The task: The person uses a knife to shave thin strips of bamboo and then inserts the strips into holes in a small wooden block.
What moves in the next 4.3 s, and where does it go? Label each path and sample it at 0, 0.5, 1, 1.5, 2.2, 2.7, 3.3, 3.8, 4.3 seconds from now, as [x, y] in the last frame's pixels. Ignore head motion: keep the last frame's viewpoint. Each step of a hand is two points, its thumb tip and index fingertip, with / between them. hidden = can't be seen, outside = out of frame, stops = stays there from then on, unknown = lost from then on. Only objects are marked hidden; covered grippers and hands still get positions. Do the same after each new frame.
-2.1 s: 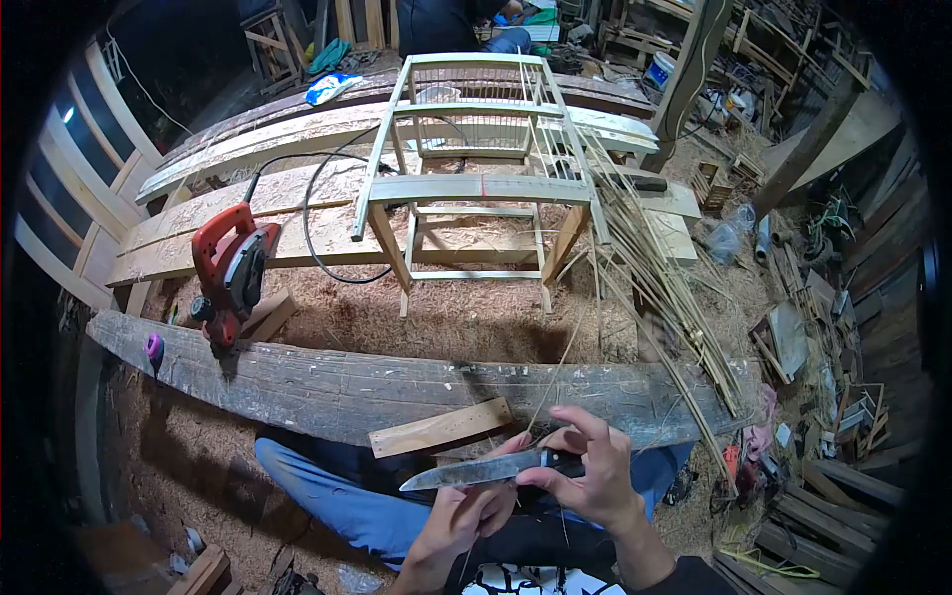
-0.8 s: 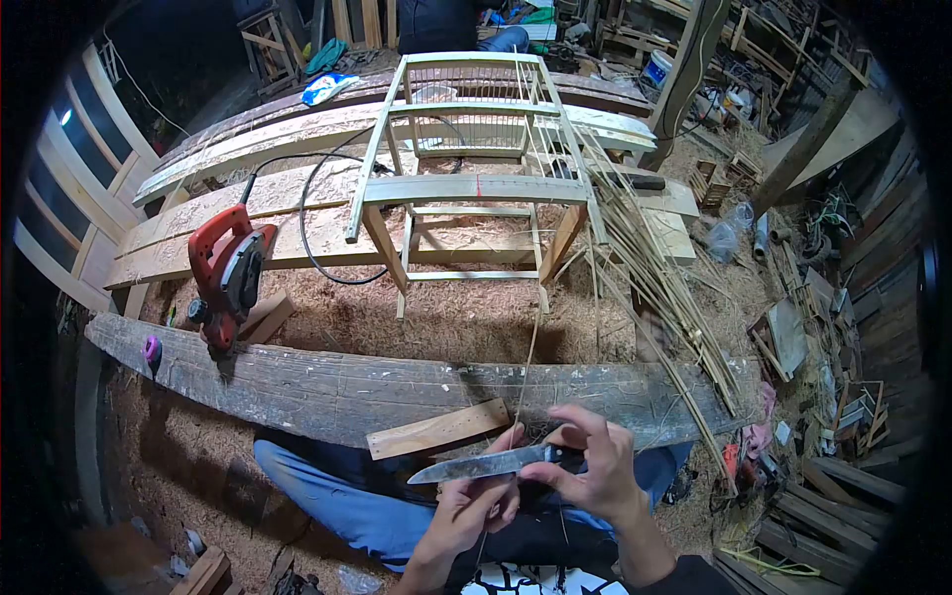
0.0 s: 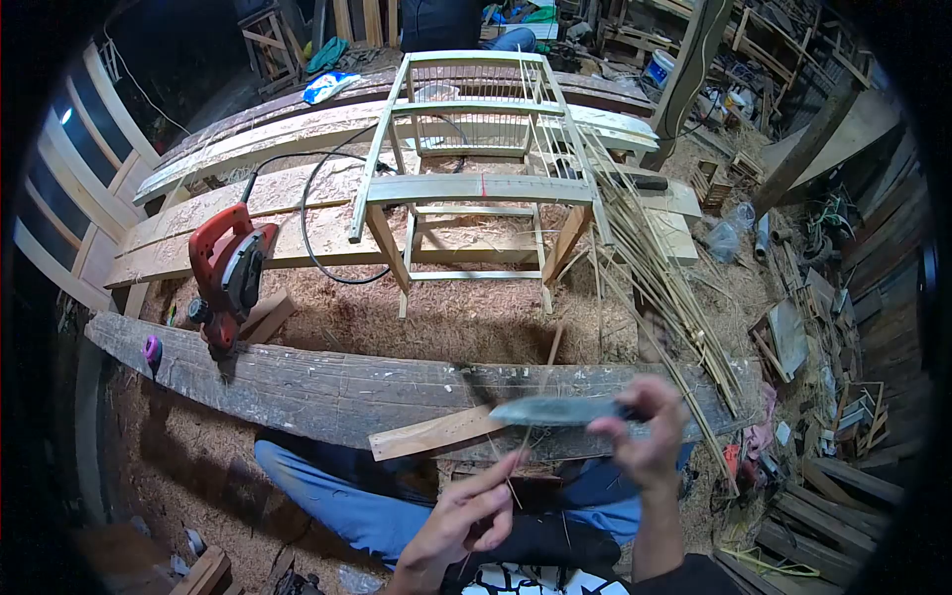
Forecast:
black-handled knife: [568, 411] [503, 468] [539, 440] [513, 468] [511, 467] [564, 419] [515, 473] [514, 471] [530, 447]
thin bamboo strip: [522, 446] [526, 431] [527, 453] [529, 444] [520, 435] [532, 451] [537, 434] [540, 428] [525, 434]
left hand: [500, 486]/[519, 445] [508, 464]/[520, 430] [512, 485]/[528, 462] [511, 482]/[518, 461] [499, 472]/[510, 441] [505, 490]/[522, 457] [513, 478]/[522, 443] [518, 470]/[525, 433] [506, 481]/[515, 443]
right hand: [587, 426]/[629, 382] [523, 476]/[563, 412] [566, 454]/[606, 391] [532, 479]/[570, 417] [527, 477]/[568, 424] [564, 447]/[608, 401] [529, 484]/[574, 429] [527, 481]/[565, 430] [547, 461]/[590, 408]

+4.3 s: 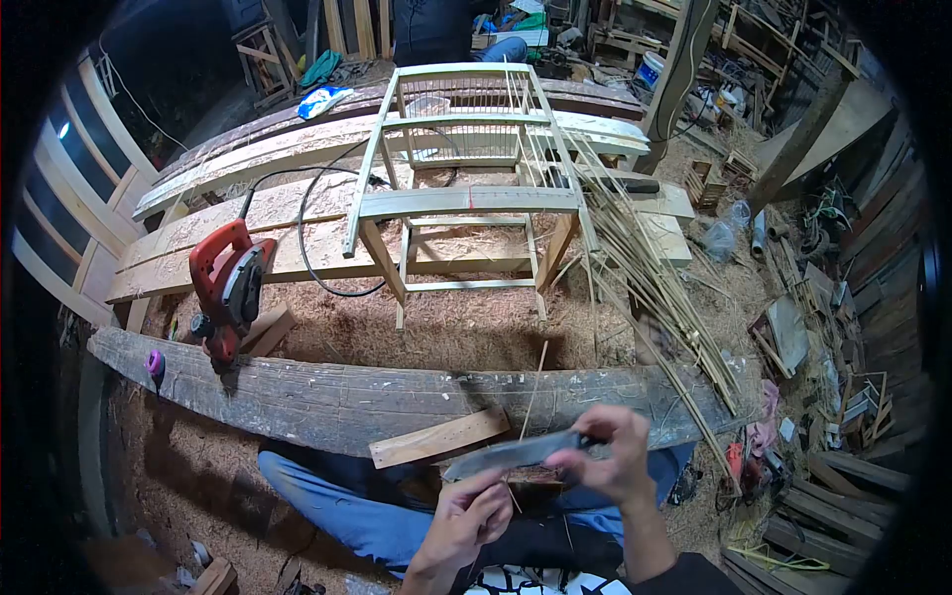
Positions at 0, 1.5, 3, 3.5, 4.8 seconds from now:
black-handled knife: [525, 451] [515, 455] [518, 453] [545, 428] [641, 352]
thin bamboo strip: [521, 439] [524, 431] [522, 433] [507, 438] [487, 454]
left hand: [503, 485]/[511, 448] [508, 468]/[512, 434] [507, 470]/[512, 440] [496, 457]/[503, 428] [469, 477]/[489, 452]
right hand: [542, 464]/[583, 411] [530, 466]/[571, 422] [533, 463]/[571, 417] [552, 442]/[598, 403] [648, 364]/[674, 362]

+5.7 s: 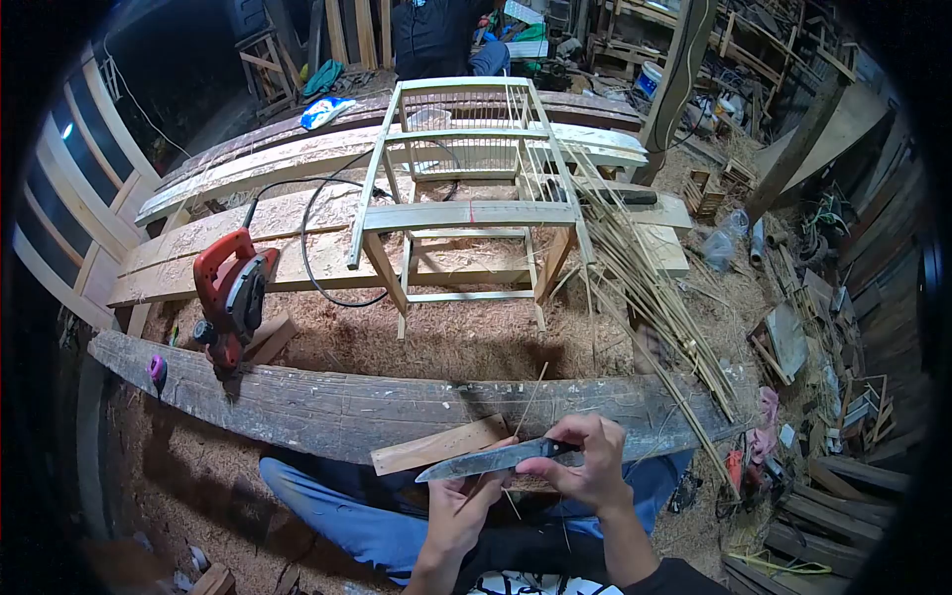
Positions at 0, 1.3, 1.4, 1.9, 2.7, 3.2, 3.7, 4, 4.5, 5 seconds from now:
black-handled knife: [503, 457] [605, 384] [567, 423] [518, 439] [589, 399] [507, 454] [557, 405] [547, 437] [579, 381] [512, 469]
thin bamboo strip: [515, 434] [520, 457] [525, 451] [533, 427] [512, 421] [524, 429] [529, 457] [524, 457] [545, 490] [530, 481]
left hand: [503, 466]/[503, 435] [507, 473]/[512, 448] [515, 463]/[521, 442] [520, 445]/[529, 413] [495, 442]/[509, 415] [515, 456]/[519, 420] [513, 473]/[525, 442] [518, 464]/[523, 429] [529, 497]/[545, 457] [520, 473]/[526, 439]
right hand: [515, 469]/[556, 427] [609, 396]/[650, 377] [579, 434]/[627, 404] [531, 454]/[585, 404] [612, 405]/[656, 372] [520, 468]/[566, 414] [571, 420]/[619, 380] [563, 447]/[614, 403] [577, 415]/[624, 377] [534, 477]/[578, 418]

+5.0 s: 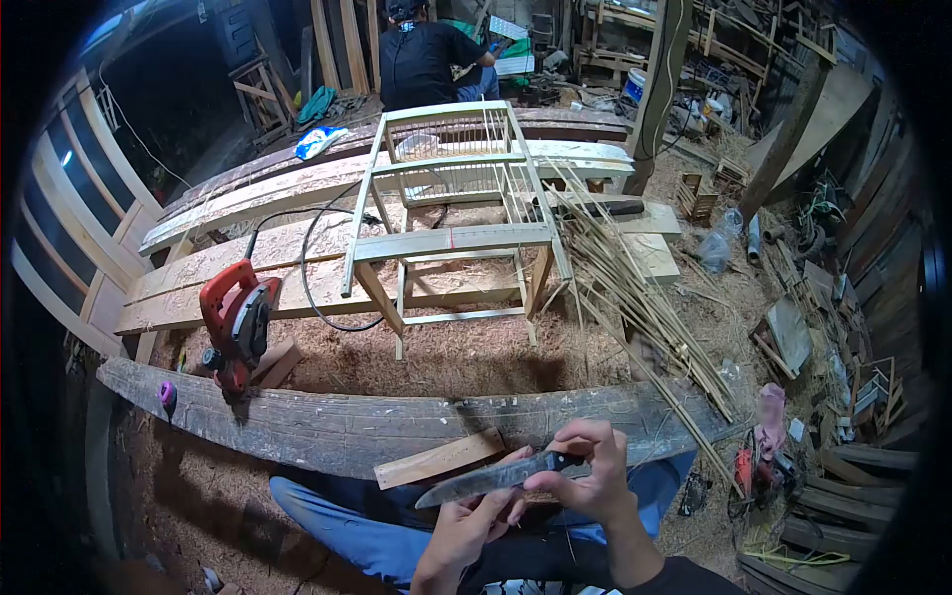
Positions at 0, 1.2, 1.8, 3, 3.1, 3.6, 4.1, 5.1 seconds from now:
black-handled knife: [501, 476] [564, 429] [499, 477] [499, 461] [501, 462] [497, 493] [578, 407] [501, 462]
thin bamboo strip: [521, 488] [479, 458] [516, 458] [504, 446] [506, 448] [510, 473] [478, 477] [500, 456]
left hand: [510, 481]/[517, 449] [473, 474]/[478, 438] [499, 486]/[505, 460] [493, 462]/[504, 446] [493, 462]/[504, 451] [496, 486]/[518, 473] [480, 469]/[496, 472] [500, 466]/[508, 455]
right hand: [522, 483]/[563, 426] [581, 435]/[622, 392] [517, 489]/[550, 430] [514, 471]/[550, 419] [516, 472]/[551, 420] [518, 496]/[537, 450] [581, 419]/[613, 394] [518, 467]/[561, 432]

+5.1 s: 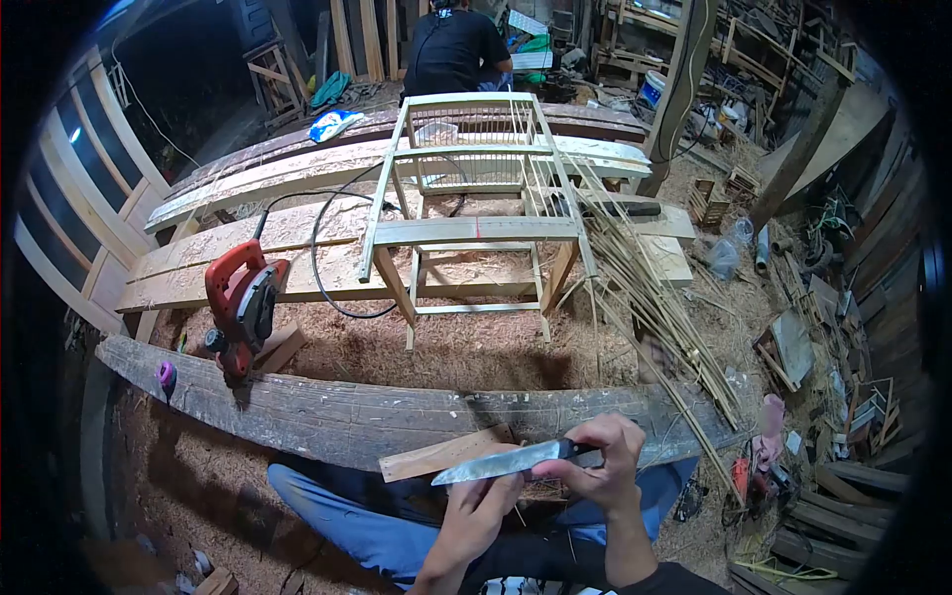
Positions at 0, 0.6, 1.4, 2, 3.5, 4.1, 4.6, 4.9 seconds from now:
black-handled knife: [516, 460] [510, 474] [516, 468] [526, 449] [579, 407] [565, 398] [520, 453] [523, 451]
thin bamboo strip: [515, 454] [510, 488] [523, 480] [518, 473] [523, 440] [523, 436] stops
left hand: [514, 464]/[523, 453] [502, 471]/[515, 458] [524, 470]/[534, 463] [526, 469]/[540, 463] [511, 465]/[523, 442] stops
right hand: [533, 465]/[578, 431] [529, 484]/[570, 438] [547, 466]/[589, 427] [540, 459]/[577, 423] [550, 430]/[586, 407] [565, 411]/[599, 393] [528, 464]/[565, 434] [536, 456]/[576, 422]

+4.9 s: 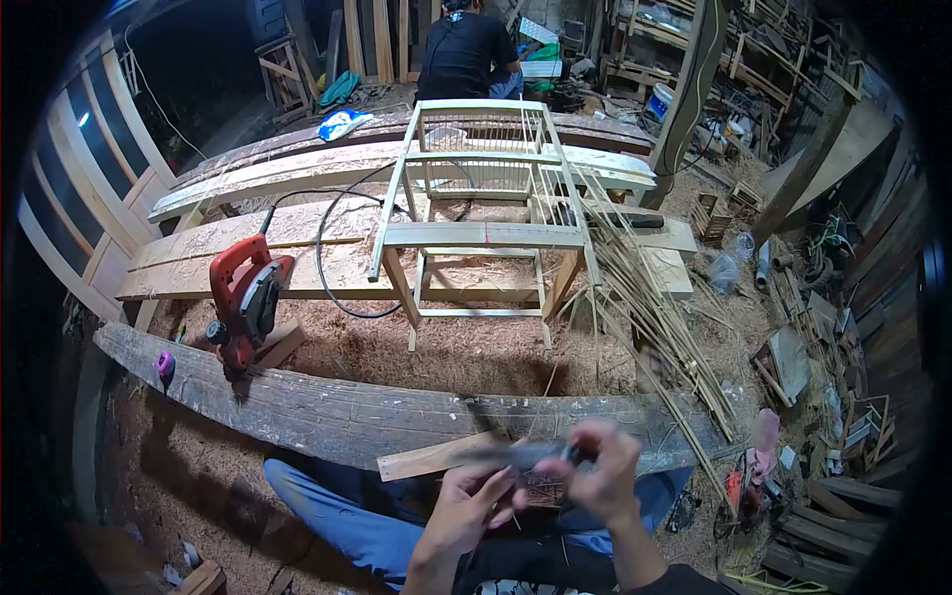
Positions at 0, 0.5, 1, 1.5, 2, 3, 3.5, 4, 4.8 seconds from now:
black-handled knife: [522, 454] [509, 471] [585, 412] [603, 405] [529, 438] [553, 432] [521, 444] [558, 412] [544, 430]
thin bamboo strip: [527, 436] [535, 439] [537, 447] [532, 446] [540, 425] [541, 432] [546, 427] [537, 428] [533, 440]
left hand: [509, 472]/[523, 446] [513, 476]/[524, 443] [515, 472]/[528, 445] [517, 467]/[521, 445] [507, 460]/[512, 437] [513, 453]/[484, 437] [507, 448]/[471, 454] [505, 451]/[466, 457] [510, 449]/[474, 454]
right hand: [535, 460]/[576, 427] [523, 482]/[562, 446] [576, 428]/[612, 402] [567, 421]/[599, 398] [544, 442]/[571, 417] [565, 433]/[589, 413] [544, 445]/[570, 425] [556, 430]/[589, 408] [546, 443]/[584, 416]

